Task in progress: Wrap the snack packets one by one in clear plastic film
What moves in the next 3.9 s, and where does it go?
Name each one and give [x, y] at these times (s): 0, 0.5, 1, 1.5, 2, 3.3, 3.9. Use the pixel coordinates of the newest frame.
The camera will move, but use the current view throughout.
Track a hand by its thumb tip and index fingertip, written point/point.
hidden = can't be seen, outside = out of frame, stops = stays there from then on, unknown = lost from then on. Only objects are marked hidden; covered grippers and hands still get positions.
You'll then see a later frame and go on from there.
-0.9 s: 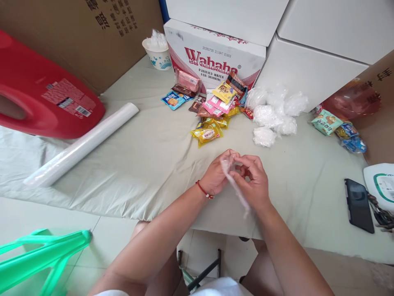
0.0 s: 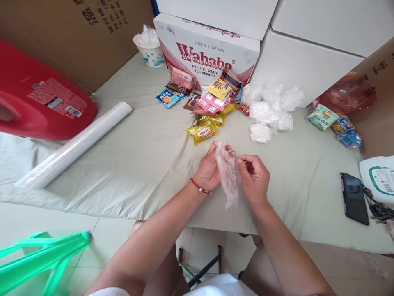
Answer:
clear plastic film sheet: [228, 175] [224, 154] [235, 144] [242, 150] [240, 173] [231, 167] [220, 169]
left hand: [225, 145]/[221, 149] [202, 137]/[200, 140] [225, 149]/[224, 147] [218, 142]/[215, 148] [205, 144]/[204, 146] [213, 186]/[220, 186] [188, 163]/[199, 157]
right hand: [241, 160]/[238, 162] [223, 176]/[221, 167] [236, 161]/[235, 155] [257, 159]/[254, 157] [270, 161]/[272, 160] [226, 177]/[223, 176] [229, 169]/[232, 175]

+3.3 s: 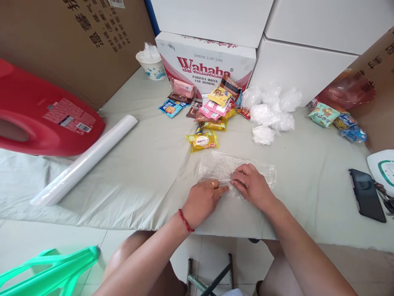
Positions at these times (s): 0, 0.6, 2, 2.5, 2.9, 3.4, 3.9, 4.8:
clear plastic film sheet: [237, 170] [227, 173] [220, 182] [233, 175] [242, 173] [242, 179] [235, 179] [237, 174]
left hand: [220, 191]/[228, 191] [195, 169]/[205, 163] [215, 160]/[215, 158] [210, 155]/[223, 158] [227, 170]/[228, 159] [225, 172]/[215, 157] [216, 167]/[206, 156] [225, 173]/[228, 165]
right hand: [233, 181]/[230, 180] [236, 172]/[240, 179] [227, 177]/[231, 182] [255, 173]/[257, 177] [267, 173]/[269, 179] [271, 164]/[267, 167] [275, 155]/[276, 161] [253, 184]/[257, 190]

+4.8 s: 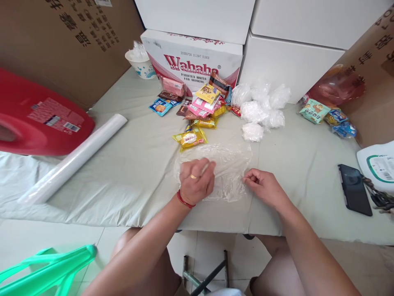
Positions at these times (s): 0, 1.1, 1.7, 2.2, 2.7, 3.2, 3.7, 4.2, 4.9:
clear plastic film sheet: [225, 171] [232, 189] [236, 178] [225, 179] [231, 189] [231, 191] [222, 193] [219, 185] [224, 190]
brown snack packet: [184, 108] [184, 108] [184, 108] [184, 108] [184, 108] [184, 108] [184, 100] [184, 91] [226, 174]
left hand: [212, 170]/[217, 162] [213, 172]/[218, 161] [218, 170]/[215, 154] [212, 170]/[210, 156] [221, 167]/[220, 161] [216, 168]/[215, 155] [214, 167]/[213, 153] [210, 166]/[210, 152] [208, 165]/[210, 153]
right hand: [241, 180]/[245, 186] [266, 232]/[254, 228] [275, 153]/[288, 142] [232, 177]/[234, 159] [243, 179]/[239, 167] [204, 131]/[204, 136] [174, 115]/[180, 109] [184, 90]/[182, 83] [225, 180]/[223, 163]

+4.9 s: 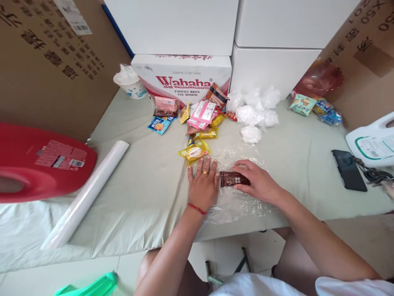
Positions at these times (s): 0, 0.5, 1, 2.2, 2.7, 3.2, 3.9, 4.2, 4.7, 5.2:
clear plastic film sheet: [237, 194] [241, 193] [230, 202] [240, 195] [237, 192] [242, 192] [240, 192] [240, 192] [238, 192] [238, 190]
brown snack packet: [164, 113] [164, 113] hidden [234, 174] [233, 176] [237, 173] [232, 177] [238, 175] [233, 176] [230, 176]
right hand: [236, 185]/[231, 169] [222, 164]/[218, 161] [162, 121]/[156, 119] [232, 180]/[225, 168] [236, 184]/[226, 169] [235, 176]/[234, 179] [235, 188]/[227, 172] [240, 185]/[234, 173] [238, 185]/[231, 174] [237, 183]/[228, 175]

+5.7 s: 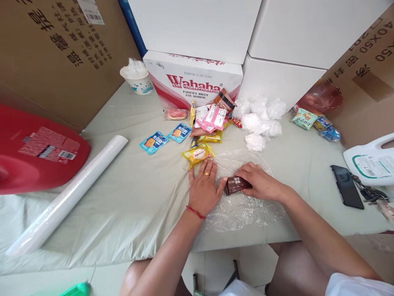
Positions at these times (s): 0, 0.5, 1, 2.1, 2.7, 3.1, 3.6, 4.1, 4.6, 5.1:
clear plastic film sheet: [243, 200] [247, 197] [246, 202] [238, 194] [245, 194] [244, 193] [238, 188] [230, 180] [229, 179] [243, 176]
brown snack packet: [237, 183] [240, 181] [233, 184] [233, 179] [236, 174] [238, 177] [236, 176] [230, 180] [229, 179] [237, 176]
left hand: [224, 177]/[218, 164] [233, 191]/[234, 182] [226, 192]/[233, 185] [207, 172]/[209, 168] [230, 188]/[241, 184] [228, 196]/[238, 189] [229, 194]/[240, 189] [217, 184]/[217, 179] [220, 177]/[213, 165] [228, 186]/[235, 176]
right hand: [244, 190]/[234, 181] [225, 165]/[223, 147] [238, 182]/[236, 186] [246, 191]/[238, 197] [247, 181]/[243, 187] [258, 217]/[251, 203] [251, 182]/[247, 185] [239, 171]/[239, 175] [238, 174]/[239, 176] [255, 159]/[255, 159]

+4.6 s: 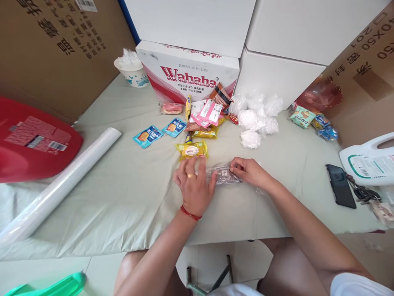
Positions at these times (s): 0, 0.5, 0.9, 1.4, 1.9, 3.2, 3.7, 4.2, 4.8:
clear plastic film sheet: [223, 175] [237, 172] [235, 172] [222, 174] [221, 177] [229, 178] [226, 170] [213, 171] [300, 151]
brown snack packet: hidden hidden hidden hidden hidden hidden [226, 169] [213, 171] [300, 151]
brown snack packet: [223, 175] [231, 173] [232, 172] [219, 175] [220, 177] [229, 178] [225, 173] [213, 174] [300, 153]
left hand: [213, 173]/[207, 161] [222, 182]/[229, 173] [225, 178]/[229, 171] [206, 176]/[200, 167] [203, 180]/[198, 179] [226, 182]/[219, 179] [225, 189]/[232, 192] unknown
right hand: [232, 170]/[234, 173] [250, 156]/[250, 156] [247, 165]/[243, 155] [226, 177]/[222, 168] [225, 175]/[223, 165] [242, 181]/[243, 183] [237, 174]/[226, 173] [219, 179]/[213, 166] [299, 149]/[300, 149]

